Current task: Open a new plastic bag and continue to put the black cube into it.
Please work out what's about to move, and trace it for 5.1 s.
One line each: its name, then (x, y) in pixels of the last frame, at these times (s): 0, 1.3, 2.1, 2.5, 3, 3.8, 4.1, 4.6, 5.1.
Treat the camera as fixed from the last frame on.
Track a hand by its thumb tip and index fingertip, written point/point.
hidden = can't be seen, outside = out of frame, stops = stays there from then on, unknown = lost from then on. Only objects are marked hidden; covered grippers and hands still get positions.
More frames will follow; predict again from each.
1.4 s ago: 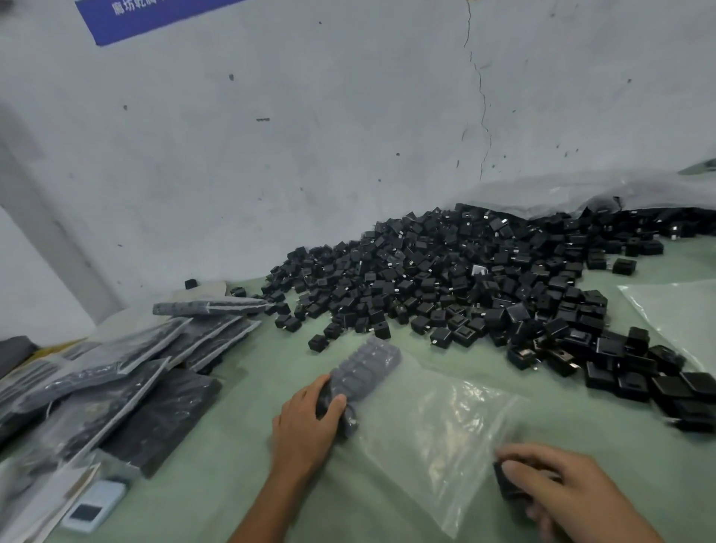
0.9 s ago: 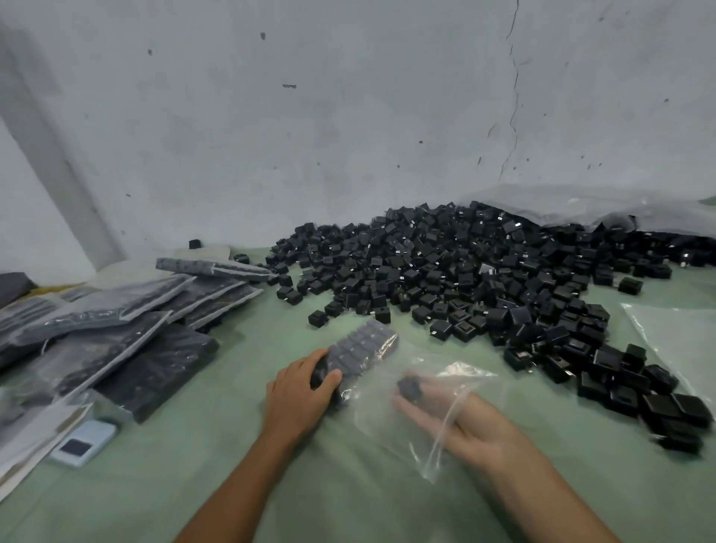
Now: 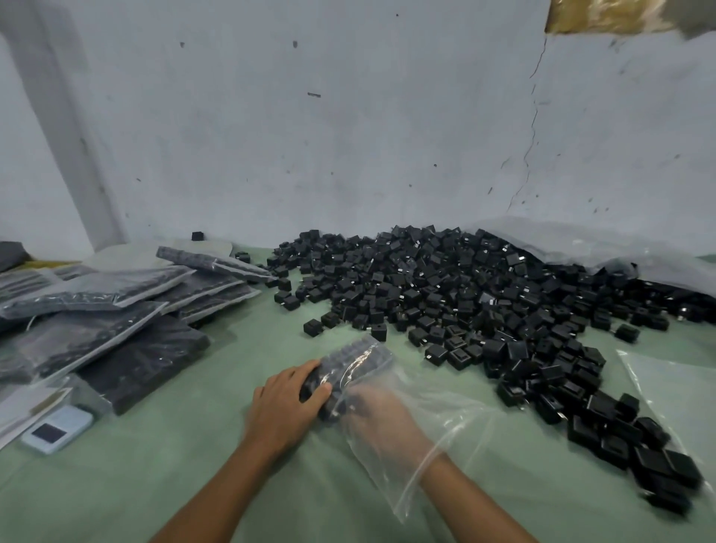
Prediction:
black cube: (510, 393) (510, 393) (510, 393) (509, 392) (524, 462) (381, 401) hidden hidden hidden
left hand: (325, 380)/(315, 358) (332, 382)/(318, 358) (337, 376)/(318, 360) (340, 377)/(319, 360) (340, 376)/(319, 360) (339, 377)/(320, 361) (339, 378)/(320, 361) (342, 373)/(319, 350) (353, 373)/(324, 353)
right hand: (346, 401)/(339, 403) (339, 417)/(331, 404) (501, 464)/(488, 470) (505, 403)/(508, 386) (520, 465)/(510, 432) (376, 401)/(367, 389) (364, 399)/(351, 391) (360, 397)/(350, 396) (365, 398)/(362, 387)

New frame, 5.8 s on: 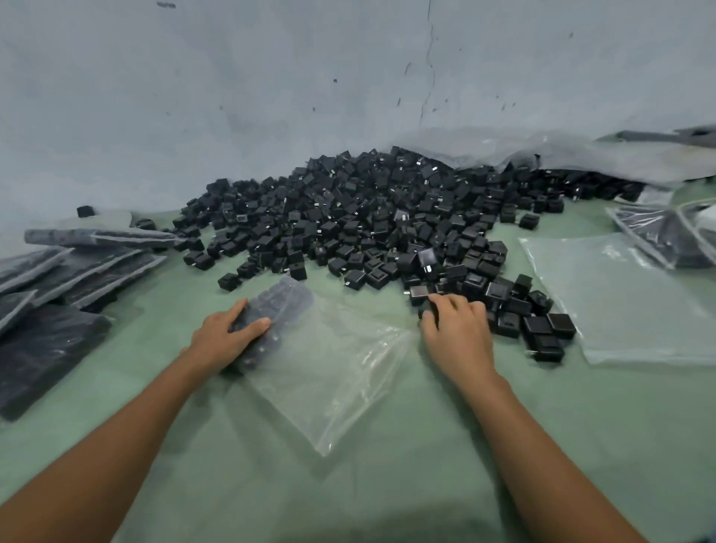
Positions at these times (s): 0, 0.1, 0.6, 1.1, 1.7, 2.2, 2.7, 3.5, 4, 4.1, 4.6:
clear zip bag with black cubes: (319, 358) (320, 358) (321, 354) (317, 345) (324, 349) (307, 368) (306, 370) (309, 371) (309, 363) (309, 364) (315, 369)
black cube: (427, 311) (427, 314) (411, 383) (305, 336) hidden hidden hidden hidden hidden hidden hidden
right hand: (431, 311)/(432, 297) (426, 317)/(433, 297) (413, 378)/(401, 367) (311, 345)/(296, 337) (288, 332)/(283, 316) (277, 344)/(279, 331) (354, 394)/(334, 396) (395, 227)/(412, 217) (376, 248)/(390, 230) (379, 253)/(390, 232) (432, 291)/(432, 279)

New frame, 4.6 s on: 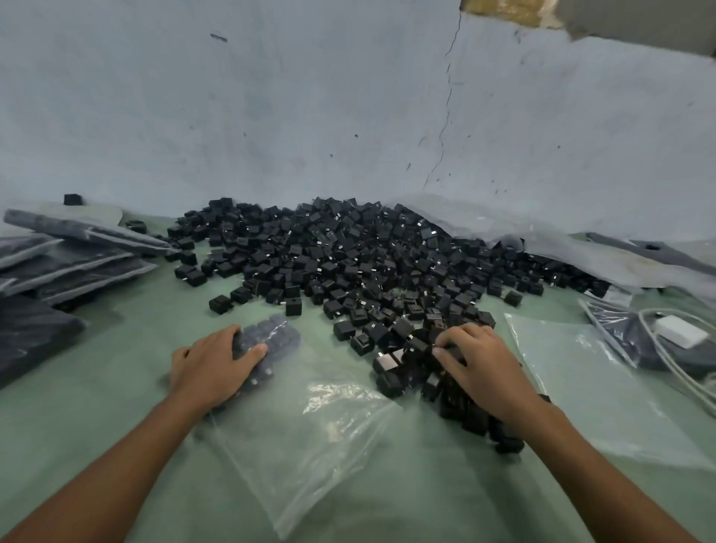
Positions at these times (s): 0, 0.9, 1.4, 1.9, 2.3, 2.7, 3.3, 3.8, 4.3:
black cube: (450, 354) (401, 364) (325, 484) (286, 413) (290, 369) hidden hidden hidden hidden
left hand: (263, 338)/(242, 327) (262, 339)/(243, 331) (264, 341)/(245, 338) (263, 341)/(242, 331) (263, 341)/(242, 333) (263, 340)/(243, 333) (268, 337)/(252, 330) stops
right hand: (431, 354)/(431, 342) (390, 380)/(394, 353) (324, 498)/(310, 469) (292, 416)/(278, 408) (281, 380)/(275, 372) (287, 367)/(279, 365) (283, 362)/(268, 358) (280, 384)/(278, 367) (400, 368)/(385, 363)

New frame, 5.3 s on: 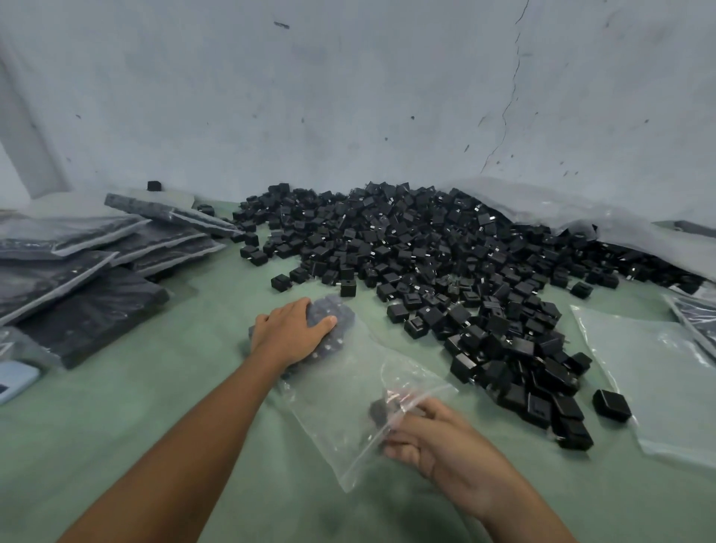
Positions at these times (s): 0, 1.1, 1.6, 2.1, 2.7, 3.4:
black cube: (463, 367) (463, 367) (463, 367) (463, 367) (462, 365) (450, 442)
right hand: (389, 431)/(384, 410) (356, 341)/(356, 326) (356, 342)/(330, 333) (351, 347)/(357, 321) (462, 361)/(455, 350) (453, 421)/(436, 414)

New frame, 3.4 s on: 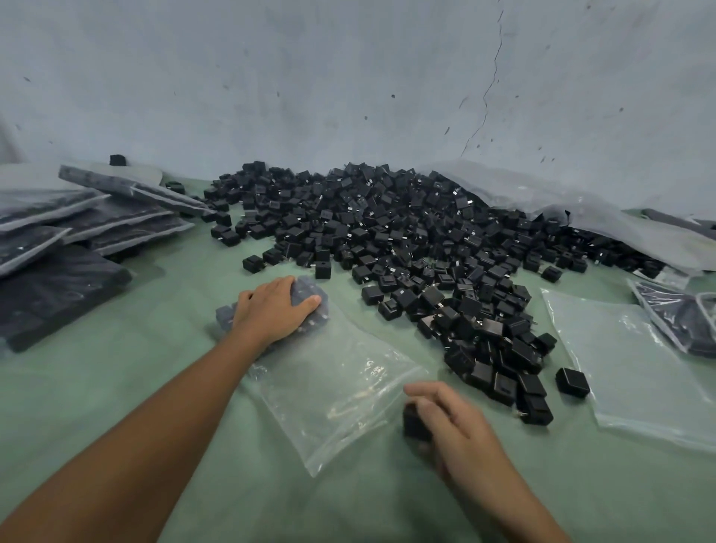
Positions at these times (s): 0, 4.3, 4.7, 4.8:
clear zip bag with black cubes: (320, 367) (306, 354) stops
left hand: (317, 293)/(295, 281) (412, 360)/(404, 365) (412, 365)/(408, 369) (412, 365)/(410, 369)

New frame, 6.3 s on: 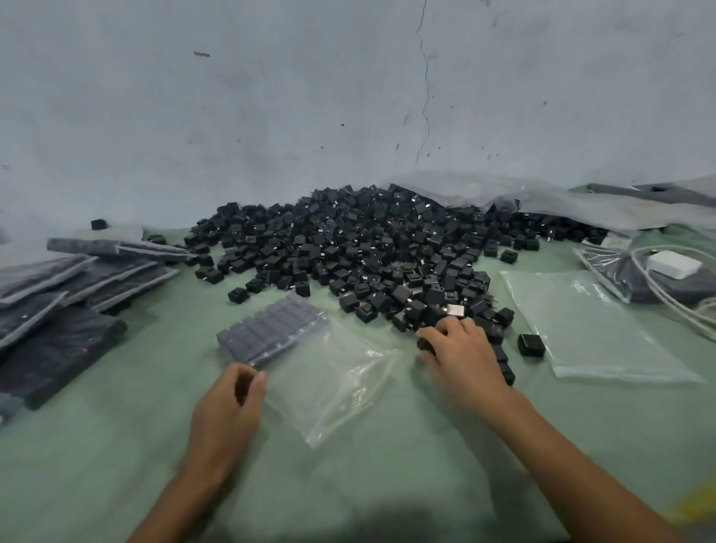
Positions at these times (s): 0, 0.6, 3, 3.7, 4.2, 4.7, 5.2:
black cube: (427, 341) (404, 355) hidden hidden hidden hidden (275, 383)
left hand: (258, 376)/(253, 384) (323, 402)/(310, 408) (322, 414)/(318, 409) (322, 415)/(318, 408) (321, 413)/(318, 406) (284, 398)/(289, 405) (243, 404)/(259, 374)
right hand: (422, 350)/(416, 335) (420, 350)/(401, 334) unknown

